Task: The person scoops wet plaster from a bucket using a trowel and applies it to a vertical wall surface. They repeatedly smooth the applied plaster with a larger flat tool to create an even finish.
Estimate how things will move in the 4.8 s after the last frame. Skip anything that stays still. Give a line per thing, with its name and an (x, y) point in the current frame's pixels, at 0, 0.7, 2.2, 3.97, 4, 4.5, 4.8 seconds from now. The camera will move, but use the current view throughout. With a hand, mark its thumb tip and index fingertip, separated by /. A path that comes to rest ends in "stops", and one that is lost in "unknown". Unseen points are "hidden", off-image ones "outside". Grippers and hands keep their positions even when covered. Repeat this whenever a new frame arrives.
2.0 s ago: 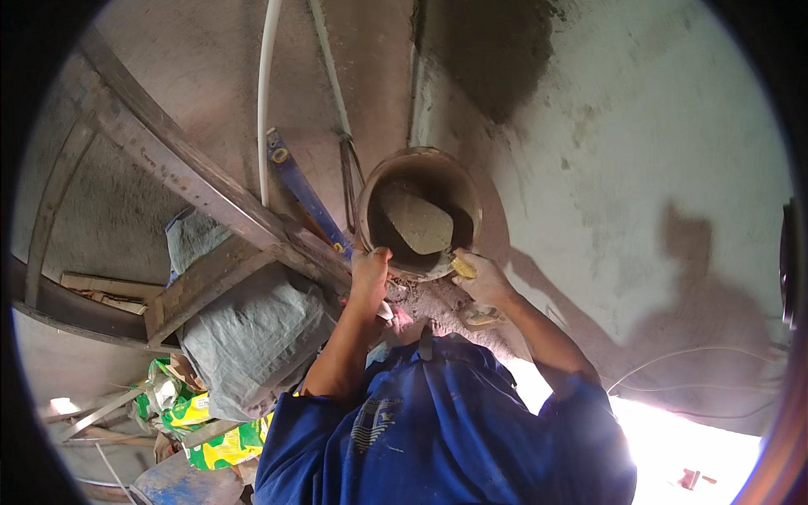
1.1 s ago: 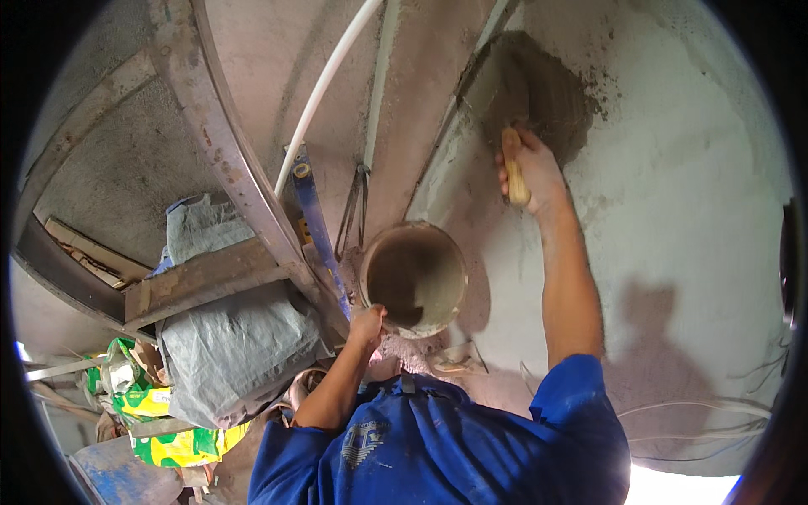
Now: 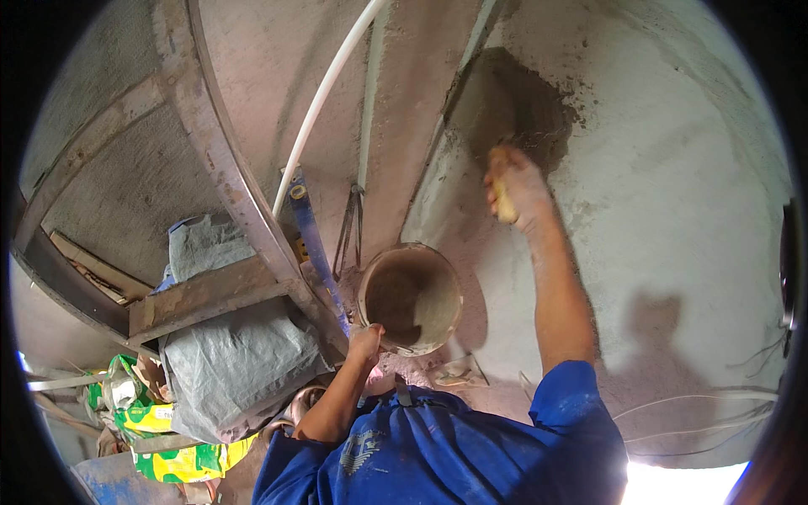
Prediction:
plaster bucket: (410, 299) (411, 311) (413, 313) (413, 279) (413, 277) (420, 267) (424, 273)
pointed trowel with wooden handle: (500, 134) (455, 181) (525, 146) (431, 301) (436, 295) (449, 296) (428, 303)
left hand: (379, 325)/(376, 317) (383, 338)/(378, 321) (380, 338)/(380, 328) (375, 300)/(370, 271) (373, 299)/(370, 270) (384, 294)/(384, 255) (386, 298)/(384, 265)
right hand: (495, 161)/(497, 149) (441, 197)/(443, 196) (523, 174)/(527, 165) (458, 338)/(453, 322) (465, 332)/(458, 316) (462, 327)/(452, 306) (445, 332)/(437, 309)

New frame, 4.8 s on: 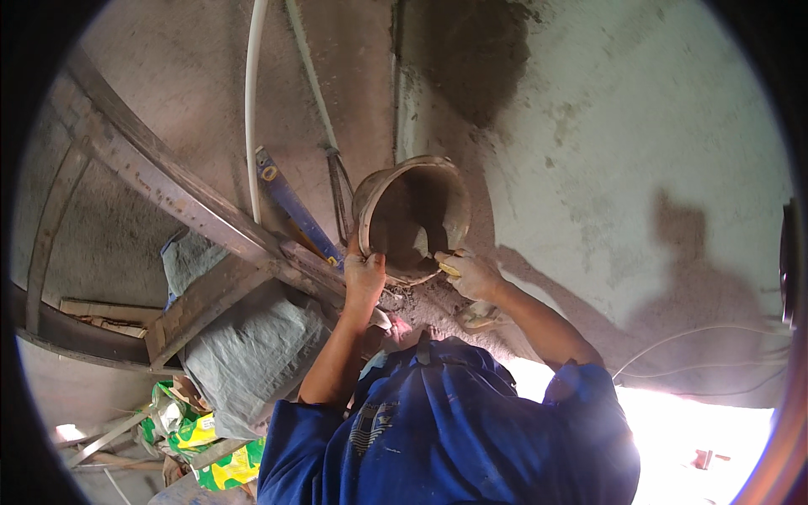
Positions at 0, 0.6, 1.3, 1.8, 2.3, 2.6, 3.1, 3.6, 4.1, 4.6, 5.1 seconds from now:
plaster bucket: (413, 220) (389, 216) (396, 251) (394, 260) (400, 266) (404, 270) (401, 274) (401, 269) (409, 276) (414, 276) (398, 258)
pointed trowel with wooden handle: (427, 250) (419, 172) (450, 41) (464, 46) (440, 60) (557, 60) (399, 47) (459, 68) (453, 149) (429, 117) (473, 156)
left hand: (379, 255)/(370, 222) (369, 253)/(361, 242) (373, 286)/(367, 274) (370, 295)/(364, 276) (373, 301)/(366, 281) (377, 305)/(372, 284) (375, 309)/(371, 293) (373, 300)/(371, 285) (379, 308)/(374, 291) (387, 310)/(385, 301) (373, 292)/(373, 288)
right hand: (451, 277)/(438, 254) (441, 226)/(443, 194) (439, 76)/(458, 58) (455, 78)/(471, 63) (433, 89)/(444, 79) (528, 110)/(534, 89) (380, 76)/(389, 73) (432, 95)/(438, 98) (445, 184)/(453, 177) (418, 159)/(430, 148) (451, 197)/(461, 194)

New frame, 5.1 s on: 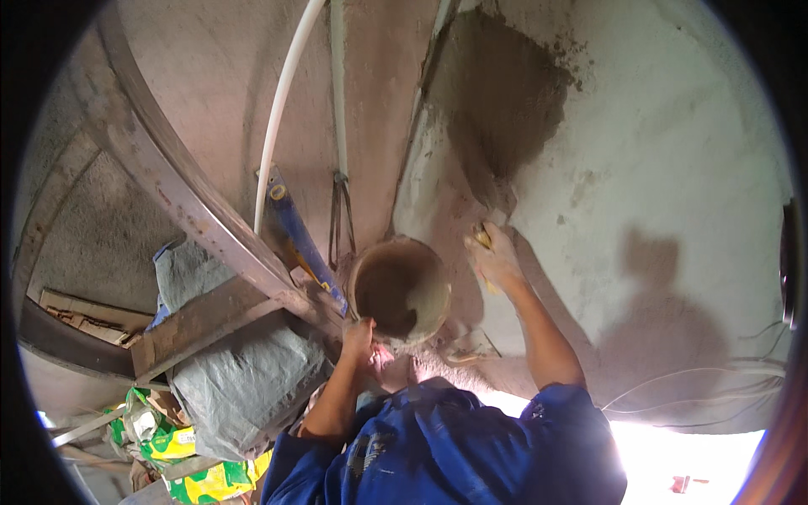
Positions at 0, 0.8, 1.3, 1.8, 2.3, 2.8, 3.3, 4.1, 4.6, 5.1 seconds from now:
plaster bucket: (399, 290) (401, 268) (411, 258) (413, 247) (406, 250) (410, 287) (411, 284) (411, 290) (407, 298) (422, 308)
pointed trowel with wooden handle: (490, 202) (435, 282) (436, 287) (423, 267) (462, 181) (462, 160) (463, 146) (454, 141) (548, 142) (443, 325)
left hand: (371, 321)/(370, 318) (374, 300)/(369, 271) (387, 294)/(379, 255) (385, 279)/(373, 251) (382, 283)/(369, 261) (383, 316)/(375, 296) (381, 312)/(373, 294) (383, 318)/(376, 300) (382, 329)/(375, 315) (400, 340)/(396, 325)
right hand: (464, 240)/(472, 237) (474, 303)/(461, 287) (462, 308)/(449, 288) (447, 306)/(447, 283) (460, 225)/(464, 208) (449, 200)/(453, 189) (451, 176)/(455, 176) (442, 177)/(450, 170) (530, 179)/(526, 160) (459, 346)/(462, 337)

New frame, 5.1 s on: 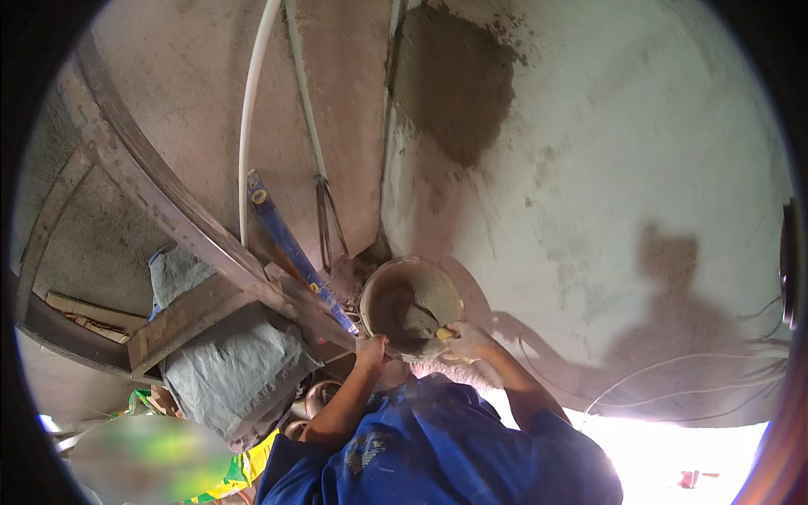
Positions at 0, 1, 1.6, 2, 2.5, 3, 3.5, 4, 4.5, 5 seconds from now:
plaster bucket: (412, 308) (422, 362) (437, 376) (449, 376) (465, 378) stops
pointed trowel with wooden handle: (424, 322) (436, 387) (455, 412) (468, 405) (476, 395) (468, 406) (459, 417) (468, 438) (453, 444) (477, 432)
large flat rectangular plastering float: (463, 346) (463, 346) (463, 346) (463, 346) (463, 346) (462, 347) (430, 381) (414, 400) (437, 394) (438, 407)
left hand: (384, 339)/(380, 324) (398, 399)/(387, 388) (383, 431)/(370, 417) (376, 436)/(366, 422) (394, 411)/(386, 407) (458, 344)/(468, 347) (416, 371)/(412, 371) (414, 405)/(407, 398) (436, 409)/(429, 398) (438, 419)/(432, 407)
right hand: (441, 341)/(445, 333) (449, 398)/(450, 395) (464, 402)/(467, 403) (476, 400)/(481, 394) (488, 391)/(493, 387) (487, 402)/(489, 394) (454, 433)/(457, 439) (468, 460)/(473, 455) (467, 457)/(470, 451) (484, 447)/(488, 445)

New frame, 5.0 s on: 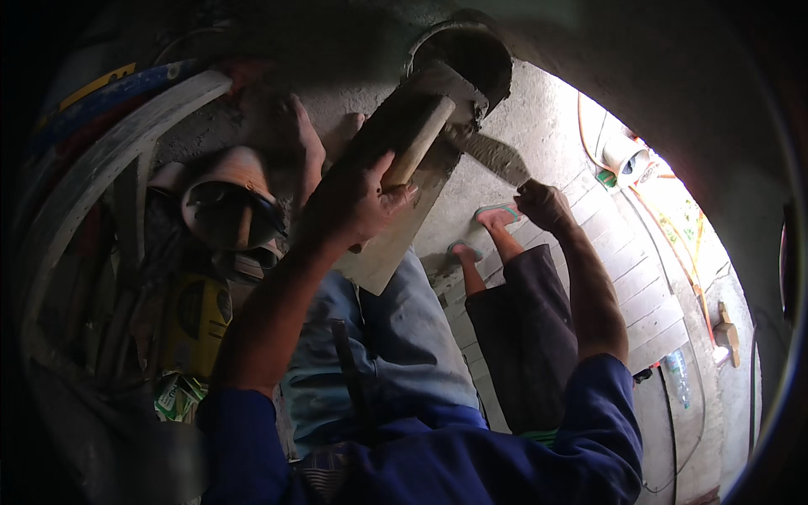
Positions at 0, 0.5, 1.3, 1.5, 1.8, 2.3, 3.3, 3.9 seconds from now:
pointed trowel with wooden handle: (499, 160) (469, 143) (519, 130) (516, 136) (496, 135) (546, 182) (510, 124) (475, 212)
large flat rectangular plastering float: (401, 170) (392, 187) (380, 179) (384, 189) (394, 208) (394, 166) (390, 174) (353, 179)
left hand: (412, 191)/(390, 153) (399, 211)/(391, 167) (367, 202)/(357, 165) (371, 208)/(370, 170) (385, 213)/(392, 181) (382, 170)/(381, 146) (371, 191)/(353, 151) (306, 165)/(304, 157)
right hand: (517, 199)/(522, 190) (491, 204)/(497, 195) (515, 193)/(523, 185) (519, 197)/(500, 206) (543, 181)/(509, 208) (521, 240)/(525, 222) (533, 181)/(539, 169) (467, 273)/(476, 251)

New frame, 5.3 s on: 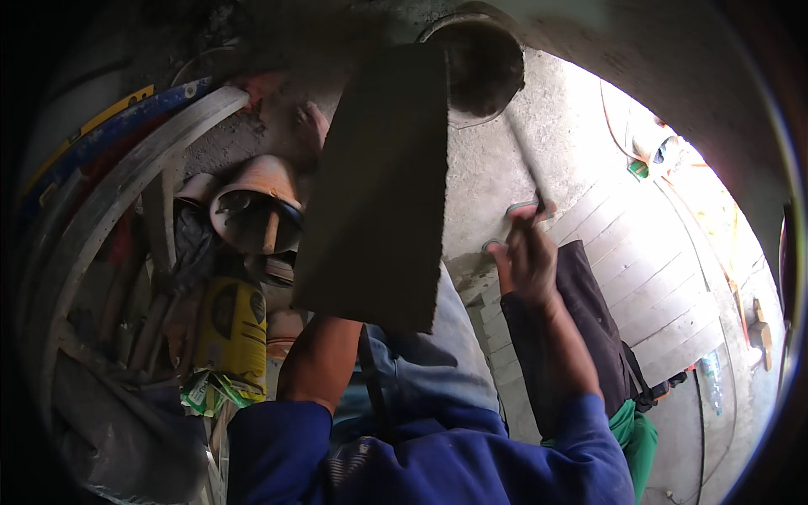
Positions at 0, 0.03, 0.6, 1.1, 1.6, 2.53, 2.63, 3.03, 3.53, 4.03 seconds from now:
pointed trowel with wooden handle: (533, 177) (505, 225) (513, 136) (488, 226) (518, 131) (481, 179) (513, 119) (488, 93) (481, 112) (481, 112)
large flat rectangular plastering float: (379, 187) (373, 189) (385, 213) (372, 182) (390, 195) (399, 160) (399, 170) (369, 147) (355, 136) hidden
left hand: (367, 189)/(360, 170) (370, 188)/(363, 169) (370, 192)/(362, 172) (366, 184)/(359, 164) (355, 175)/(347, 154) (375, 168)/(362, 139) (381, 172)/(365, 150) (366, 177)/(333, 158) (348, 196)/(315, 167) (116, 363)/(129, 256)
right hand: (513, 221)/(513, 207) (504, 246)/(502, 226) (542, 177)/(505, 204) (514, 260)/(495, 280) (512, 193)/(524, 187) (501, 227)/(510, 218) (507, 186)/(518, 183) (487, 128)/(498, 113) (511, 199)/(518, 181) (559, 371)/(579, 314)

